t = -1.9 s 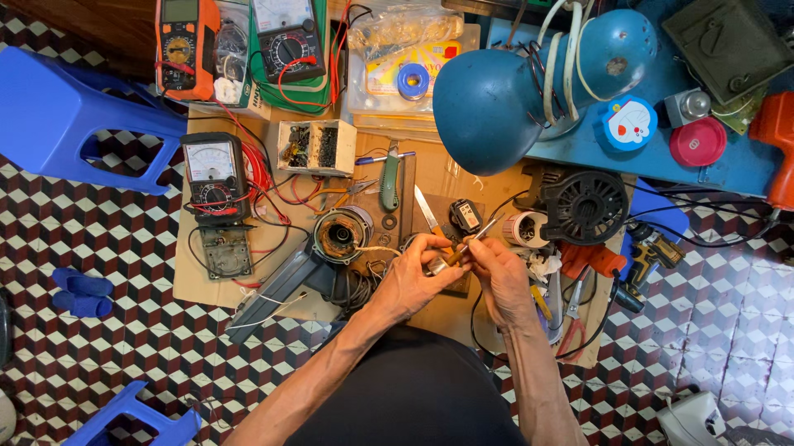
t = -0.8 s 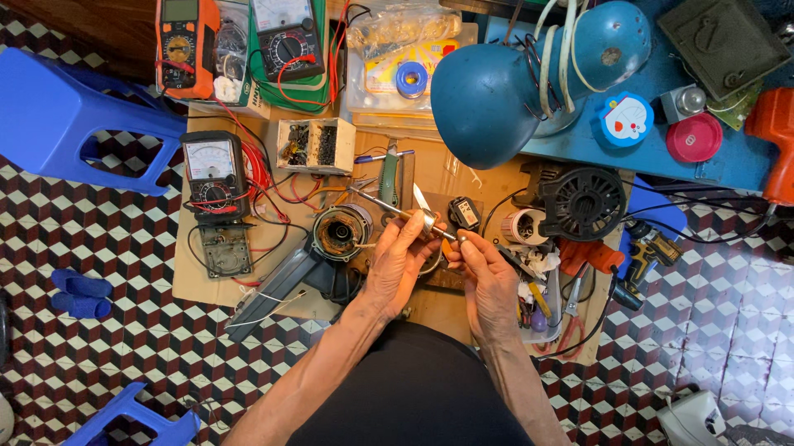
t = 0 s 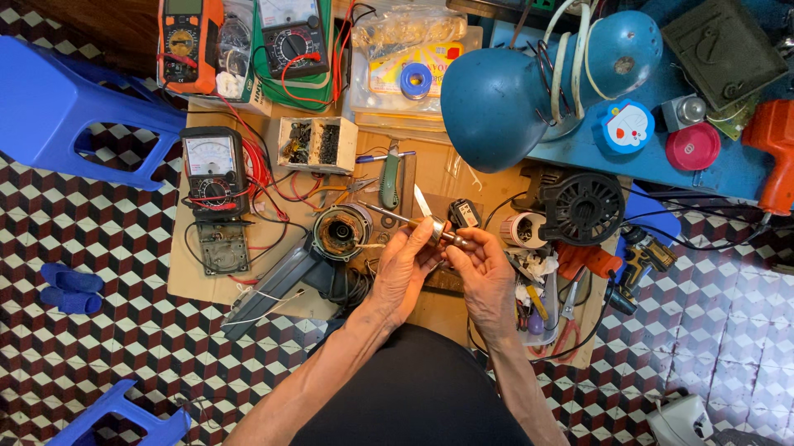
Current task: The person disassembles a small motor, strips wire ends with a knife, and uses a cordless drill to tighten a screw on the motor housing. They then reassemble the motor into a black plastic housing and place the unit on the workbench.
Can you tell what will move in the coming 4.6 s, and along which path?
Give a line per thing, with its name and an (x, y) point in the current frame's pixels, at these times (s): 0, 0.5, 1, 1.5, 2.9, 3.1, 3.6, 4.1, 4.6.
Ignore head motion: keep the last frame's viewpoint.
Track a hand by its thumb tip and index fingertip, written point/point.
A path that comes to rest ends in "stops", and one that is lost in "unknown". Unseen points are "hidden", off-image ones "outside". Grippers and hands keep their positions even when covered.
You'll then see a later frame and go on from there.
left hand: (421, 223)/(432, 226) (418, 224)/(430, 226) (420, 223)/(434, 225) (422, 224)/(435, 226) (422, 232)/(435, 234) (423, 232)/(432, 234) (420, 237)/(428, 235) stops
right hand: (454, 250)/(458, 232) (457, 247)/(456, 236) (456, 248)/(456, 233) (458, 249)/(458, 237) (459, 251)/(451, 248) (450, 262)/(458, 242) (451, 263)/(456, 249) stops

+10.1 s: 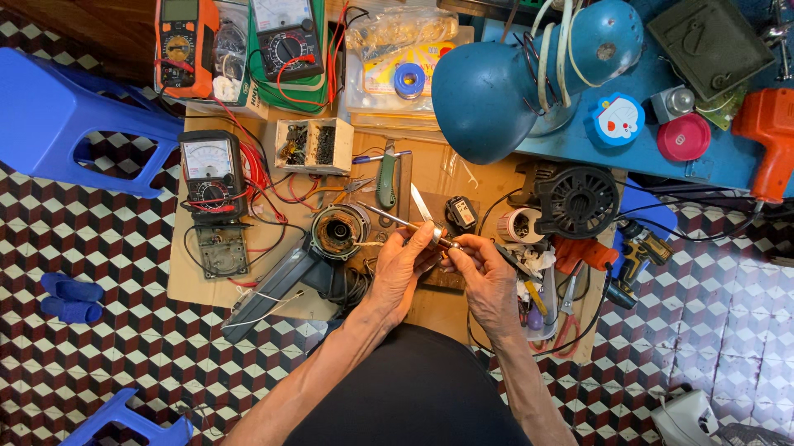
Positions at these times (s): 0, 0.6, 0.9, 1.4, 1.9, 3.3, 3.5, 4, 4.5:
metal rotor with shaft: (433, 234) (434, 236) (434, 235) (423, 245) (448, 225) (449, 232) (449, 231) (456, 235) (456, 239)
thin dark metal blade: (512, 260) (512, 259) (510, 259) (518, 260) (536, 264) hidden hidden hidden hidden
orange-handled knife: (422, 206) (422, 206) (422, 206) (422, 206) (456, 218) (433, 216) stops
left hand: (424, 229)/(427, 229) (424, 230)/(428, 231) (424, 230)/(429, 231) (447, 255)/(425, 237) (482, 231)/(464, 242) (361, 288)/(361, 281) (356, 284)/(357, 278) (355, 289)/(352, 282) (356, 294)/(356, 287)
right hand: (456, 252)/(454, 241) (455, 255)/(453, 245) (454, 255)/(453, 244) (531, 283)/(535, 275) (538, 303)/(536, 296) (427, 255)/(432, 245) (429, 254)/(432, 238) (451, 241)/(467, 233) (449, 245)/(466, 243)

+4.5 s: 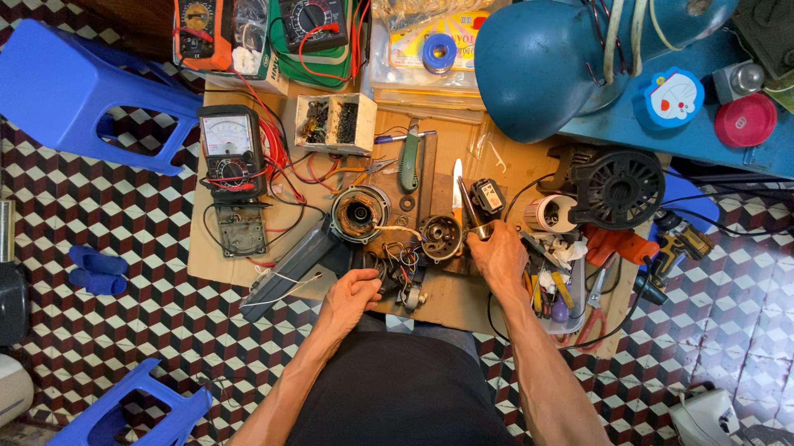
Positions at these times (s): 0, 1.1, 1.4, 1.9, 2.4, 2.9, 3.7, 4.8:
metal rotor with shaft: (480, 228) (537, 299) stops
motor housing with copper stator: (359, 213) (359, 213) (359, 213) (360, 216) (356, 216) (353, 218) (352, 221) (466, 268)
left hand: (375, 283)/(375, 275) (306, 244)/(298, 234) (306, 258)/(277, 212) (349, 257)/(338, 188) (341, 256)/(340, 197) (335, 256)/(351, 199) (337, 251)/(352, 206) (439, 272)/(472, 290)
right hand: (473, 235)/(491, 233) (480, 282)/(494, 269) (441, 280)/(454, 264) (420, 291)/(426, 283) (423, 294)/(433, 282) (428, 294)/(438, 282) (428, 286)/(437, 274) (494, 259)/(465, 243)

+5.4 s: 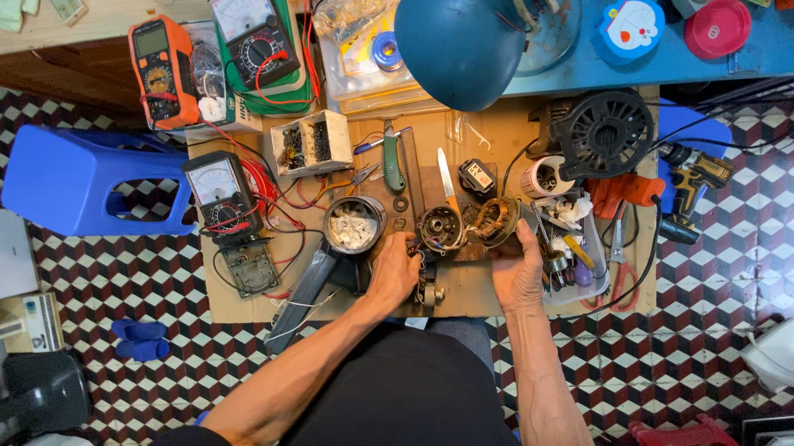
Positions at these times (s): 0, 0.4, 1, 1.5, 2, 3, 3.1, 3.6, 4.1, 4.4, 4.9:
motor housing with copper stator: (499, 224) (499, 226) (482, 223) (491, 216) (492, 205) (509, 221) (510, 223) (513, 232) stops
round metal motor end cap: (440, 229) (440, 229) (440, 229) (440, 229) (440, 229) (440, 229) (440, 229) (456, 222) stops
dark washer: (401, 203) (401, 203) (401, 203) (401, 203) (401, 203) (401, 203) (401, 203) (401, 203) (401, 203) (402, 203) (432, 218)
left hand: (418, 253)/(412, 232) (414, 248)/(409, 235) (402, 245)/(403, 235) (410, 238)/(410, 228) (405, 236)/(412, 222) (408, 226)/(396, 208) (408, 223)/(397, 211) (459, 236)/(457, 213) (414, 200)/(393, 179) (412, 199)/(391, 175) (436, 216)/(422, 192)
right hand: (524, 224)/(511, 212) (519, 222)/(514, 209) (486, 221)/(501, 205) (498, 213)/(512, 197) (498, 200)/(509, 187) (512, 217)/(524, 198) (516, 221)/(527, 203) (522, 235)/(527, 218) stops

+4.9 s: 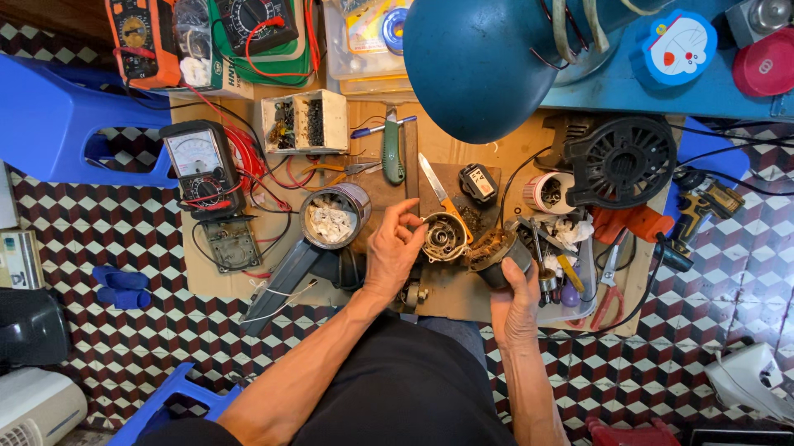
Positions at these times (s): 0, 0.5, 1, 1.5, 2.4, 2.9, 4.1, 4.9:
motor housing with copper stator: (499, 259) (495, 258) (495, 257) (493, 258) (489, 241) (460, 232) (434, 228) (446, 242)
round metal motor end cap: (443, 237) (443, 237) (443, 237) (443, 237) (438, 236) (432, 235) (422, 231) (443, 259)
left hand: (424, 230)/(412, 202) (390, 231)/(380, 211) (395, 224)/(384, 214) (404, 224)/(402, 219) (407, 242)/(409, 233) (404, 240)/(411, 228) (428, 231)/(416, 223) (435, 243)/(426, 225)
right hand: (510, 264)/(516, 243) (504, 263)/(511, 242) (505, 263)/(512, 242) (503, 264)/(512, 244) (492, 244)/(505, 225) (438, 247)/(486, 209) (424, 246)/(450, 197) (448, 274)/(463, 263)

